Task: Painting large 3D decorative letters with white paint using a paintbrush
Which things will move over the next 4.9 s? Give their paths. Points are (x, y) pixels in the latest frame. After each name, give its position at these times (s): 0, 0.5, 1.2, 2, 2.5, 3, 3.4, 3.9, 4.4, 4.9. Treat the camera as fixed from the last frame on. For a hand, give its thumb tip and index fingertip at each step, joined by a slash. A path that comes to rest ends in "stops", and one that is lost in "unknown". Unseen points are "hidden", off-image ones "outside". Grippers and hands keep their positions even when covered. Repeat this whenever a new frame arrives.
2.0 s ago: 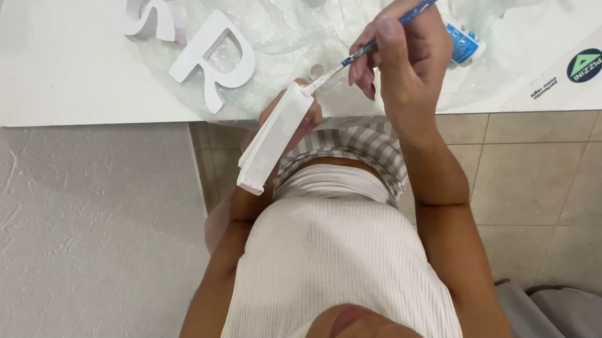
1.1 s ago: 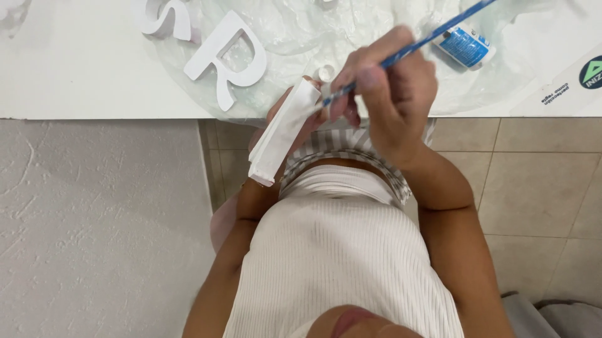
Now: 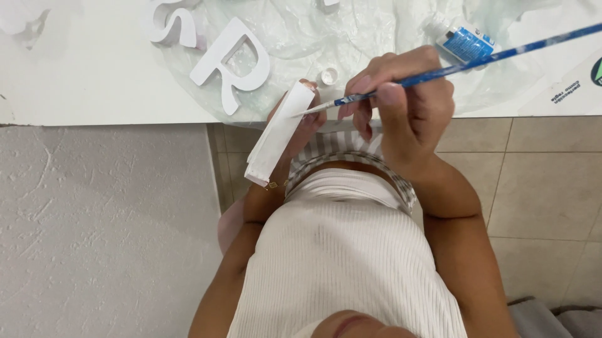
blue-handled paintbrush: (437, 73) (380, 62) (398, 73) (391, 75) (352, 171) (324, 194) (337, 197) (384, 89) (402, 152) (363, 190)
white 3D letter A: (278, 132) (278, 130) (282, 127) (285, 126) (281, 124) (272, 122) (275, 124) (285, 133) (290, 135) (288, 127)
left hand: (296, 98)/(313, 90) (305, 96)/(316, 96) (293, 85)/(314, 78) (302, 77)/(325, 73) (298, 95)/(322, 90) (262, 106)/(310, 80) (260, 109)/(311, 82) (301, 101)/(321, 88) (323, 115)/(329, 98) (309, 102)/(325, 83)
right hand: (390, 83)/(362, 85) (346, 78)/(334, 86) (349, 98)/(332, 103) (337, 106)/(316, 111) (312, 168)/(306, 158) (300, 192)/(283, 183) (314, 195)/(298, 183) (342, 102)/(332, 114) (372, 149)/(350, 150) (343, 190)/(319, 181)

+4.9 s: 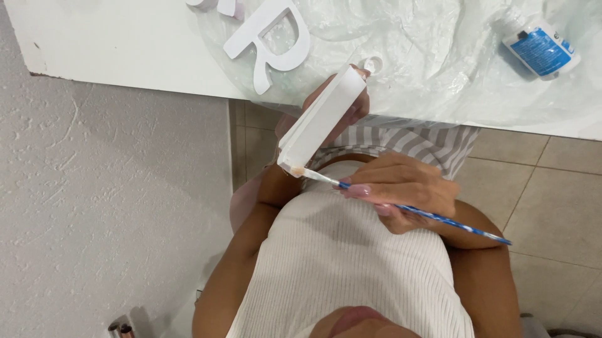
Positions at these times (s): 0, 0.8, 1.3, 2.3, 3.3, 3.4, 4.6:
blue-handled paintbrush: (400, 207) (453, 103) (440, 82) (400, 108) (420, 97) (413, 105) (496, 137)
white 3D letter A: (322, 119) (308, 131) (316, 120) (310, 112) (312, 131) (311, 133) (327, 103)
left hand: (348, 96)/(368, 78) (302, 99)/(319, 73) (317, 93)/(331, 63) (293, 84)/(330, 57) (311, 95)/(329, 72) (315, 91)/(330, 75) (325, 117)/(327, 59)
right hand: (378, 202)/(355, 190) (415, 86)/(411, 83) (399, 69)/(395, 72) (384, 74)/(378, 81) (377, 77)/(386, 78) (377, 80)/(386, 79) (451, 137)/(431, 138)

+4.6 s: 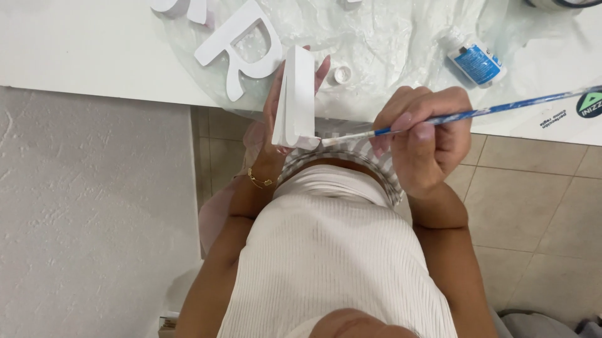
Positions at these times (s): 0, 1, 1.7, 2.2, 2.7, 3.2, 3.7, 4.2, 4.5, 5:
blue-handled paintbrush: (456, 116) (438, 104) (431, 140) (405, 177) (421, 165) (439, 146) (410, 180) (461, 121) (369, 162) (368, 149)
white 3D letter A: (297, 99) (301, 85) (299, 80) (297, 81) (295, 83) (291, 87) (290, 84) (280, 97) (275, 111) (272, 115)
left hand: (296, 112)/(295, 56) (291, 138)/(288, 51) (287, 134)/(289, 49) (290, 132)/(290, 47) (284, 135)/(290, 49) (278, 139)/(283, 53) (272, 131)/(292, 50) (273, 74)/(305, 50) (290, 90)/(316, 70) (300, 99)/(311, 78)
right hand: (418, 119)/(399, 122) (396, 103)/(379, 107) (398, 130)/(390, 125) (384, 166)/(379, 150) (405, 162)/(399, 146) (400, 132)/(375, 131) (379, 163)/(369, 152) (430, 119)/(421, 122) (339, 158)/(328, 158) (330, 145)/(313, 148)

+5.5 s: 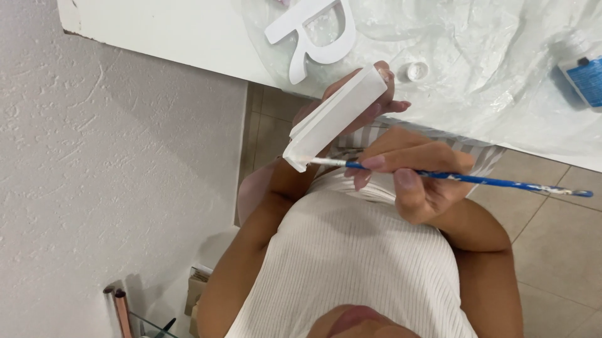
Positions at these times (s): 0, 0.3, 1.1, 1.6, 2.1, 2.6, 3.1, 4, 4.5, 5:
blue-handled paintbrush: (442, 176) (439, 177) (443, 214) (478, 152) (510, 151) (543, 96) (494, 84) (513, 149) (525, 165) outside
white 3D letter A: (334, 115) (333, 115) (331, 115) (335, 117) (334, 130) (329, 132) (325, 128) (316, 125) (315, 126) (394, 98)
left hand: (370, 92)/(381, 81) (375, 106)/(383, 79) (360, 92)/(379, 80) (341, 126)/(386, 83) (365, 104)/(385, 96) (360, 101)/(380, 100) (353, 98)/(371, 101) (337, 103)/(358, 96) (342, 106)/(364, 95) (397, 150)/(345, 46)
right hand: (396, 164)/(376, 157) (400, 169)/(371, 164) (400, 201)/(371, 188) (436, 151)/(416, 149) (474, 140)/(453, 135) (512, 102)/(487, 96) (507, 80)/(471, 82) (480, 131)/(457, 117) (486, 140)/(473, 130) outside

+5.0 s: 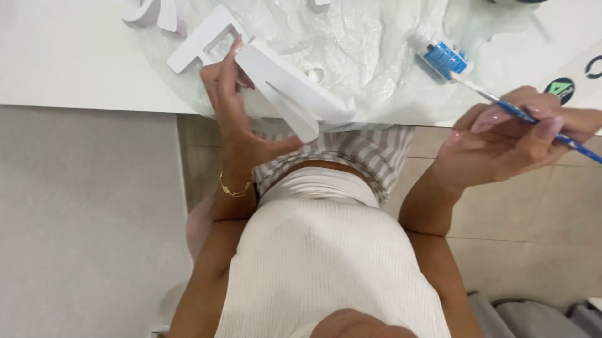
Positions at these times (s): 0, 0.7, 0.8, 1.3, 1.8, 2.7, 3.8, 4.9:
blue-handled paintbrush: (531, 120) (421, 118) (406, 142) (379, 145) (382, 151) (404, 140) (394, 123) (492, 130)
white 3D letter A: (292, 88) (300, 73) (304, 73) (304, 77) (300, 71) (304, 69) (303, 73) (283, 84)
left hand: (309, 135)/(233, 49) (329, 102)/(244, 50) (325, 104)/(246, 49) (325, 104)/(254, 57) (323, 105)/(248, 52) (328, 102)/(250, 50) (325, 105)/(249, 58) (298, 111)/(225, 48)
right hand: (551, 117)/(534, 118) (405, 112)/(401, 103) (386, 127)/(378, 118) (360, 126)/(344, 118) (361, 133)/(350, 124) (385, 126)/(361, 113) (373, 103)/(358, 93) (484, 115)/(471, 107)

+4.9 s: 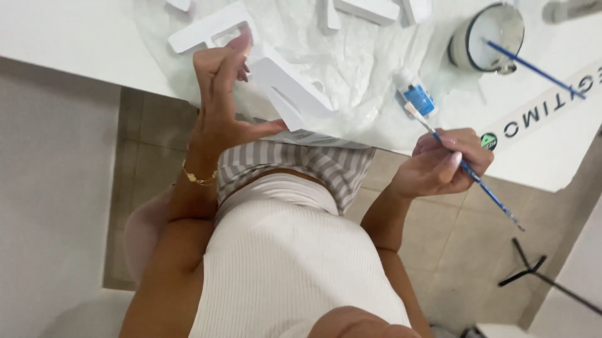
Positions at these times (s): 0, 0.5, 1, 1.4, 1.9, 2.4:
blue-handled paintbrush: (463, 164) (440, 155) (423, 161) (375, 159) (458, 166) (437, 174)
white 3D letter A: (290, 93) (234, 46) (213, 42) (194, 38) (285, 44) (320, 84)
left hand: (296, 121)/(244, 46) (242, 96)/(178, 5) unknown
right hand: (459, 151)/(448, 144) (430, 139)/(419, 132) (414, 142)/(401, 135) (364, 145)/(359, 141) (455, 155)/(456, 152) (434, 159)/(435, 160)

